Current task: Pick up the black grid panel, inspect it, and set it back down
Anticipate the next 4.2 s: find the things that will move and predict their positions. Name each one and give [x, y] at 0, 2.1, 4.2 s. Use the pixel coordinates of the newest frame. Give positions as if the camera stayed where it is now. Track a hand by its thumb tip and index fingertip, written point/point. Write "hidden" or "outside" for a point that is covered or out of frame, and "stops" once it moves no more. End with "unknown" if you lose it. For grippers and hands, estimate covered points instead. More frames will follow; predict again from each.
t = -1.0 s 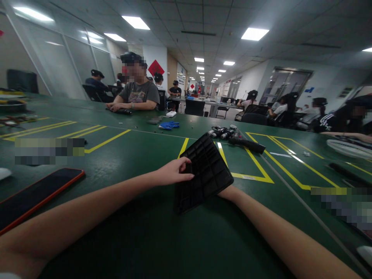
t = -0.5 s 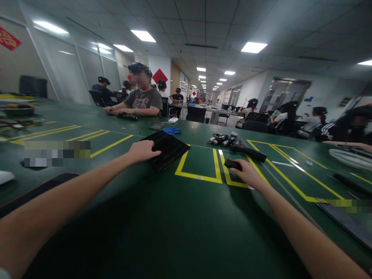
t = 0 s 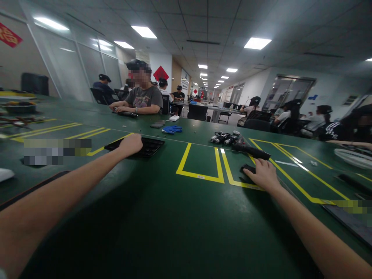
right hand: [244, 167]/[251, 160] [252, 174]/[253, 168] [210, 196]/[206, 183]

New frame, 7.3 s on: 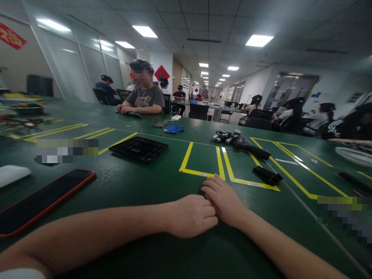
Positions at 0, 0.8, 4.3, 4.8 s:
black grid panel: [139, 149] [139, 149] [215, 188] [204, 170]
small black stapler: [267, 176] [258, 174] hidden hidden
left hand: [213, 226]/[212, 227] [167, 149]/[170, 151] [195, 172]/[194, 173] [193, 171]/[188, 166]
right hand: [208, 195]/[201, 191] [255, 173]/[257, 169] unknown

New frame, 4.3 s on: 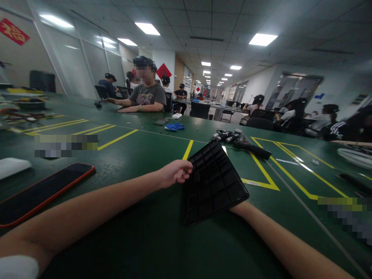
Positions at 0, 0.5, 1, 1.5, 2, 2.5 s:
black grid panel: [213, 182] [203, 165] [170, 153] [139, 143] stops
left hand: [194, 167]/[193, 168] [192, 166]/[187, 162] unknown

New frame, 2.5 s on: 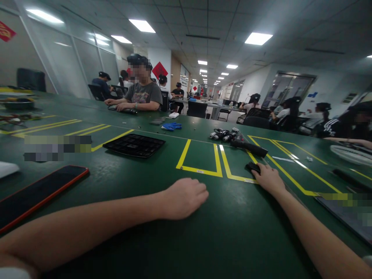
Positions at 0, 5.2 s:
black grid panel: [134, 144] [209, 186]
left hand: [202, 200]/[203, 196] [191, 168]/[191, 167]

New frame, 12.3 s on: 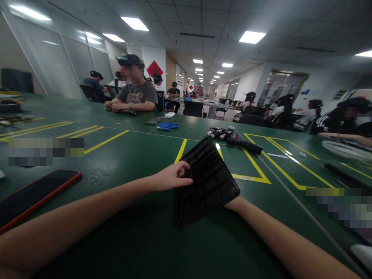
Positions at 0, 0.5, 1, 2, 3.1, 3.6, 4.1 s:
black grid panel: [205, 181] [185, 152] [129, 146] [125, 147] [125, 147] [128, 146] [139, 147]
small black stapler: hidden [217, 166] [251, 165] [248, 165] [249, 167] [250, 167] [245, 166]
left hand: [192, 180]/[190, 172] [174, 156]/[169, 153] [137, 144]/[127, 149] [207, 244]/[223, 224] [176, 162]/[174, 166] [140, 145]/[127, 146] [143, 148]/[133, 150]

